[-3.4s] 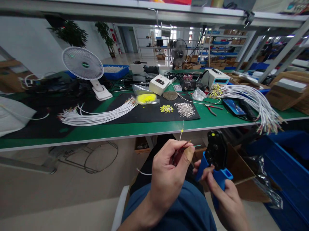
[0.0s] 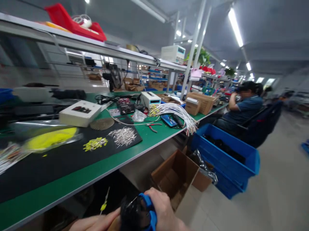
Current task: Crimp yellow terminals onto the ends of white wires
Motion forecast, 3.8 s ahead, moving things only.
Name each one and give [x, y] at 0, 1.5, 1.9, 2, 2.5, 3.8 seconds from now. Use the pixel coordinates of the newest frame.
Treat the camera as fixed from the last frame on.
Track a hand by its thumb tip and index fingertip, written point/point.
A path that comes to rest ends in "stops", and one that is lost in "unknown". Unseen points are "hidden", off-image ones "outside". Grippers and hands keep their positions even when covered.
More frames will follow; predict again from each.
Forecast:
blue-handled crimping tool: [140, 213] [161, 190] [158, 196] [160, 194] [156, 194] [171, 184]
white multi-core wire: hidden hidden hidden hidden [24, 177] [17, 182]
right hand: [141, 219]/[142, 206] [154, 207]/[151, 179] [151, 214]/[150, 181] [151, 212]/[150, 183] [150, 210]/[148, 187] [162, 196]/[158, 188]

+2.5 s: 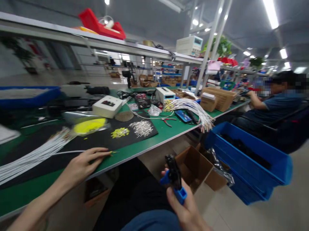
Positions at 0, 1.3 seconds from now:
blue-handled crimping tool: [175, 180] [188, 174]
left hand: [107, 159]/[111, 156] [120, 135]/[117, 133]
right hand: [170, 191]/[166, 173] [179, 182]/[175, 176]

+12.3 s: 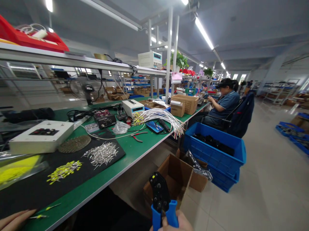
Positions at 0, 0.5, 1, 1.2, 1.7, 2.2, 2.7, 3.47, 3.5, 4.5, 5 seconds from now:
blue-handled crimping tool: hidden hidden [157, 205] [159, 197] [159, 188] [155, 191] [154, 193] [148, 230] [148, 230] [143, 230] outside
yellow crimp terminal: hidden hidden [150, 173] [153, 166] [153, 158] [150, 160] [149, 161] [137, 194] [128, 200] hidden hidden

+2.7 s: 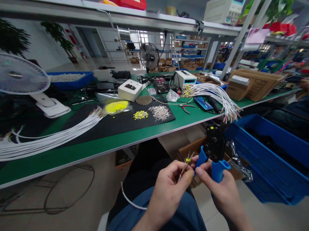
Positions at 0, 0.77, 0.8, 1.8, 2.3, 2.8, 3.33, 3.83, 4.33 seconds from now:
blue-handled crimping tool: [213, 155] [200, 176] [199, 176] [194, 174] [196, 178] [196, 177] [194, 177] [194, 179] [193, 181]
white multi-core wire: [183, 170] [170, 158] [169, 158] [164, 166] [166, 168] [163, 169] [161, 170] [159, 172] [159, 172]
yellow crimp terminal: [212, 128] [191, 149] [190, 149] hidden hidden hidden hidden hidden hidden
left hand: [193, 168]/[193, 173] [179, 155]/[181, 157] [179, 155]/[181, 157] [178, 159]/[180, 158] [178, 163]/[182, 163] [177, 166]/[179, 163] [175, 167]/[177, 167] [173, 168]/[174, 167] [174, 168]/[176, 170]
right hand: [198, 168]/[197, 174] [188, 187]/[185, 184] [188, 187]/[185, 184] [203, 185]/[195, 161] [202, 182]/[196, 163] [204, 185]/[197, 162] [204, 187]/[195, 163] [203, 188]/[195, 163] [200, 188]/[193, 166]

